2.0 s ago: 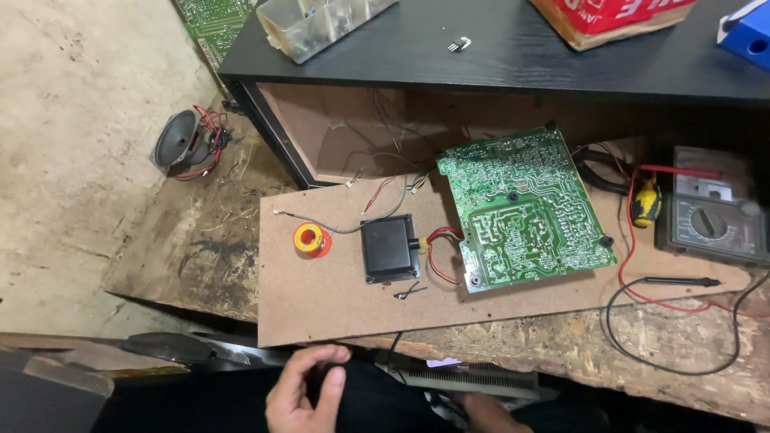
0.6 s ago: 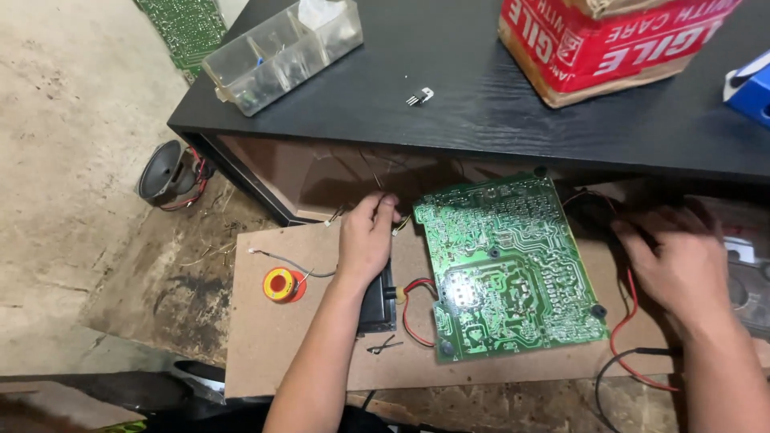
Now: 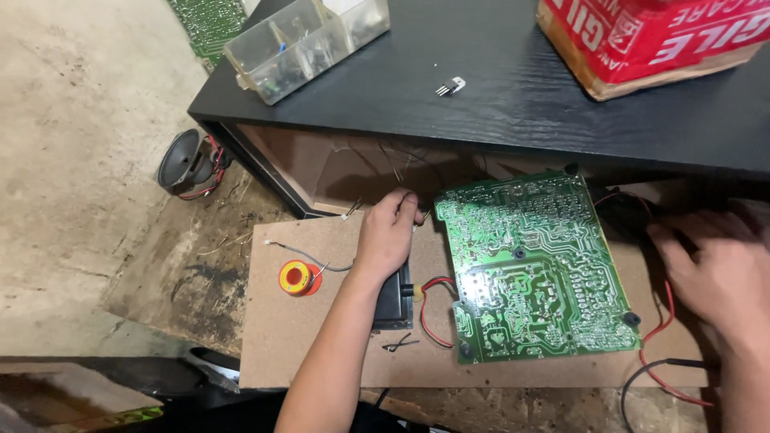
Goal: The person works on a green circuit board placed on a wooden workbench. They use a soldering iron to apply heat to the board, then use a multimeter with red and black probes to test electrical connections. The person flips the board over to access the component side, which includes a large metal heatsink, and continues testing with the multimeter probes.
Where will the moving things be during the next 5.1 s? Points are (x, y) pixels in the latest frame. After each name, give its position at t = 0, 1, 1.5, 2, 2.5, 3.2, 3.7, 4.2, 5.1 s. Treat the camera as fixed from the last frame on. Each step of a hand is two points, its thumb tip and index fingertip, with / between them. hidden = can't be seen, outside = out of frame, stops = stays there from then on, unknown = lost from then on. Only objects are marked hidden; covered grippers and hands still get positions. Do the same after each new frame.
red multimeter probe: (765, 261) (765, 261) (765, 261) (765, 261) (765, 261) (765, 261) (765, 261) (765, 261) (769, 282)
left hand: (412, 198)/(421, 203) (412, 197)/(422, 202) (421, 199)/(428, 205) (436, 212)/(438, 205) (436, 213)/(436, 203) (436, 213)/(436, 204) (438, 213)/(443, 212) stops
right hand: (659, 228)/(663, 223) (657, 229)/(664, 227) (655, 229)/(665, 230) (645, 250)/(623, 218) (645, 239)/(643, 223) (601, 245)/(603, 218) (593, 232)/(590, 212) (593, 229)/(583, 223) (658, 215)/(657, 188)

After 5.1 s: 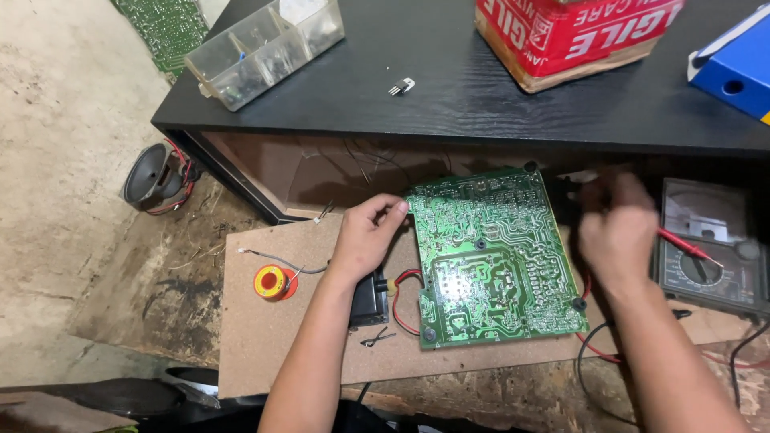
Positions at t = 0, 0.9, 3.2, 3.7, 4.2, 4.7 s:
red multimeter probe: (683, 244) (645, 224) (634, 230) stops
black power plug with cord: hidden hidden hidden hidden (686, 289) (504, 261)
left hand: (405, 207)/(412, 206) (397, 200)/(405, 209) (395, 197)/(399, 191) stops
right hand: (599, 197)/(596, 173) (685, 200)/(708, 177) unknown

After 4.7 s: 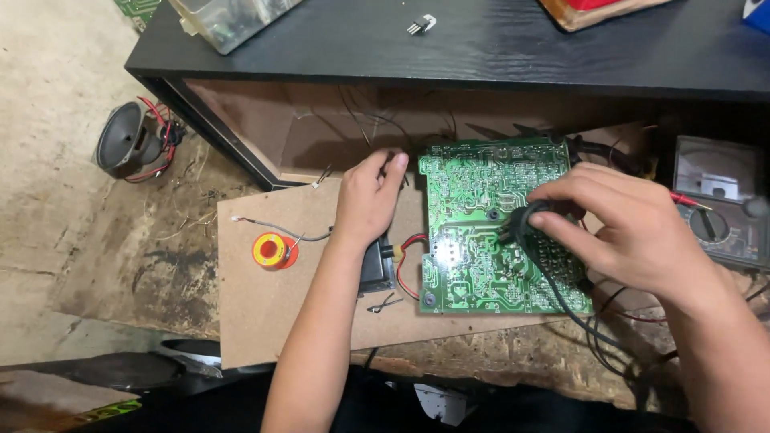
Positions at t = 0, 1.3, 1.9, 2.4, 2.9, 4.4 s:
black power plug with cord: (527, 223) (496, 216) stops
left hand: (402, 158)/(403, 159) (403, 160)/(404, 158) (403, 199)/(413, 228) unknown
right hand: (534, 221)/(535, 204) (482, 225)/(495, 218) (494, 221)/(484, 209) (499, 234)/(499, 222) (485, 219)/(499, 227) (491, 225)/(505, 230)

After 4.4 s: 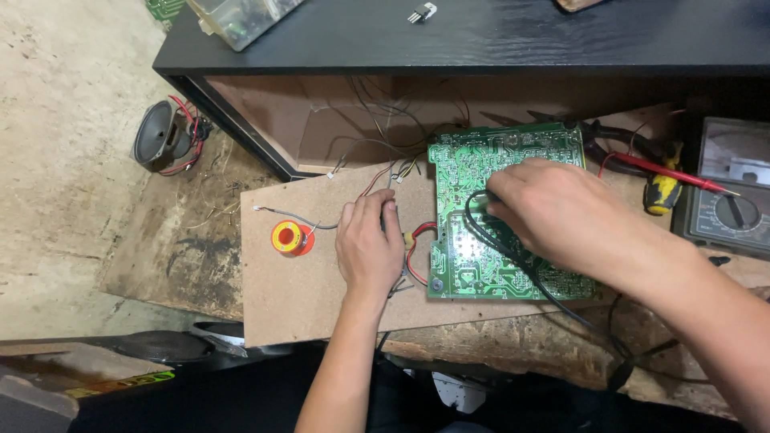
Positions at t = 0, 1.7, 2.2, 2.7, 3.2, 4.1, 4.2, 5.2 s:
green circuit board: (511, 213) (511, 213) (511, 213) (511, 213) (511, 213) (511, 213) (511, 213) (514, 243)
red multimeter probe: (671, 173) (671, 173) (671, 173) (671, 173) (702, 179) outside outside (667, 261)
black multimeter probe: (710, 261) (710, 261) (710, 261) (710, 261) (710, 261) (524, 367) (498, 381) (452, 381)
black power plug with cord: (494, 198) outside outside hidden hidden hidden hidden hidden
grey analog multimeter: (734, 186) (734, 186) (734, 186) (734, 186) (734, 186) (734, 186) (734, 186) (746, 198)
right hand: (492, 211)/(507, 216) outside outside outside (721, 194)/(728, 179) (769, 383)/(717, 398) outside/(750, 286) (616, 255)/(601, 278)

